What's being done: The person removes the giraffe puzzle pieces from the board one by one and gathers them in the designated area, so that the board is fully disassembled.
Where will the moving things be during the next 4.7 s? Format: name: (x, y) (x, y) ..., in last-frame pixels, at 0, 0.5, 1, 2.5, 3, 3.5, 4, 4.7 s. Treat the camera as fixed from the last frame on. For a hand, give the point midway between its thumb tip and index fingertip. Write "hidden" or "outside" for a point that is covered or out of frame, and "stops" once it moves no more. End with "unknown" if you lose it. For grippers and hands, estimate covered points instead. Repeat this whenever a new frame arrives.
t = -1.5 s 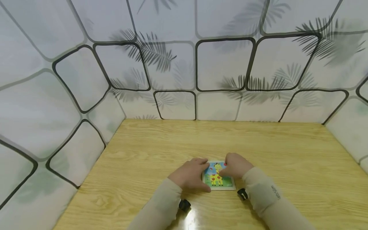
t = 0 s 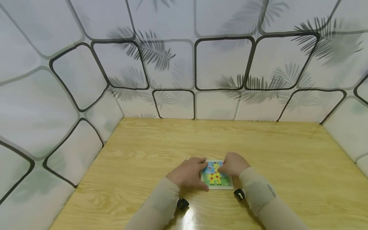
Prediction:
blue puzzle piece with red sun: (224, 165) (224, 165) (224, 165) (225, 164) (233, 159) (272, 165) stops
right hand: (222, 170) (222, 167) (222, 166) (222, 161) (233, 154) (272, 162) (263, 161) (216, 167)

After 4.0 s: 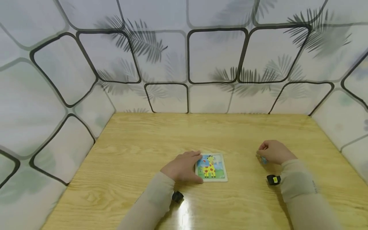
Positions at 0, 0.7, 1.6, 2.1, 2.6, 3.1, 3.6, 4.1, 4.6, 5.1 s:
giraffe head puzzle piece: (210, 159) (209, 158) (215, 152) (242, 157) stops
blue sky corner puzzle piece: (203, 160) (203, 160) (203, 160) (203, 160) (203, 160) (194, 160) (194, 159) (195, 160) (219, 154) (221, 158)
left hand: (203, 168) (203, 170) (203, 171) (202, 167) (197, 163) (197, 165) (197, 165) (197, 165) (193, 164) (193, 164)
right hand: (256, 153) (211, 160) (218, 150) (243, 155) (230, 153) (198, 156) (197, 155) (198, 152) (220, 149) (221, 155)

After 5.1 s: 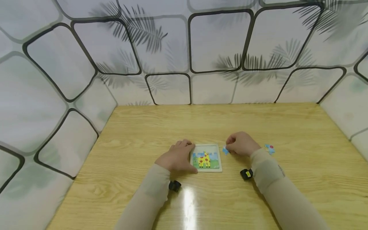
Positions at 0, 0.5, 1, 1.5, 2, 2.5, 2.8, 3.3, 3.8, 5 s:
light blue puzzle piece with yellow tab: (214, 157) (214, 157) (213, 155) (212, 156) (211, 156) (213, 155) (231, 149) (274, 161) hidden (269, 163)
right hand: (226, 147) (214, 156) (214, 155) (215, 151) (214, 153) (214, 153) (234, 146) (273, 158) unknown

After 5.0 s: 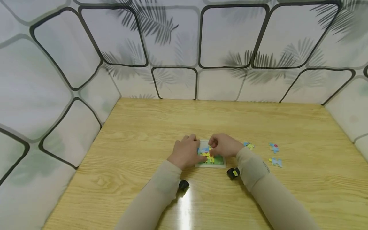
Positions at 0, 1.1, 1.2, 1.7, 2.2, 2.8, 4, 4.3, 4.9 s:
yellow giraffe body puzzle piece: (209, 153) (233, 148) (242, 152) (253, 160) stops
blue and green puzzle piece with yellow patch: (202, 151) (202, 151) (202, 151) (202, 151) (202, 151) (200, 151) (233, 157) stops
right hand: (209, 149) (233, 142) (241, 146) (251, 157) (213, 151) (203, 152) (234, 156) (223, 156) (216, 161)

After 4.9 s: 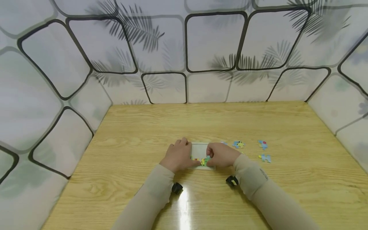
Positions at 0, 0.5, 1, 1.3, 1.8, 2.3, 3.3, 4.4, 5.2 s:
green grass corner puzzle piece: (208, 160) (230, 154) (263, 167) (266, 170) stops
giraffe legs puzzle piece: (202, 162) (202, 162) (202, 162) (202, 162) (202, 162) (199, 162) (238, 166) hidden (245, 171)
right hand: (208, 160) (228, 151) (260, 162) (263, 165) (224, 160) (202, 164) (237, 164) (194, 163) (191, 162)

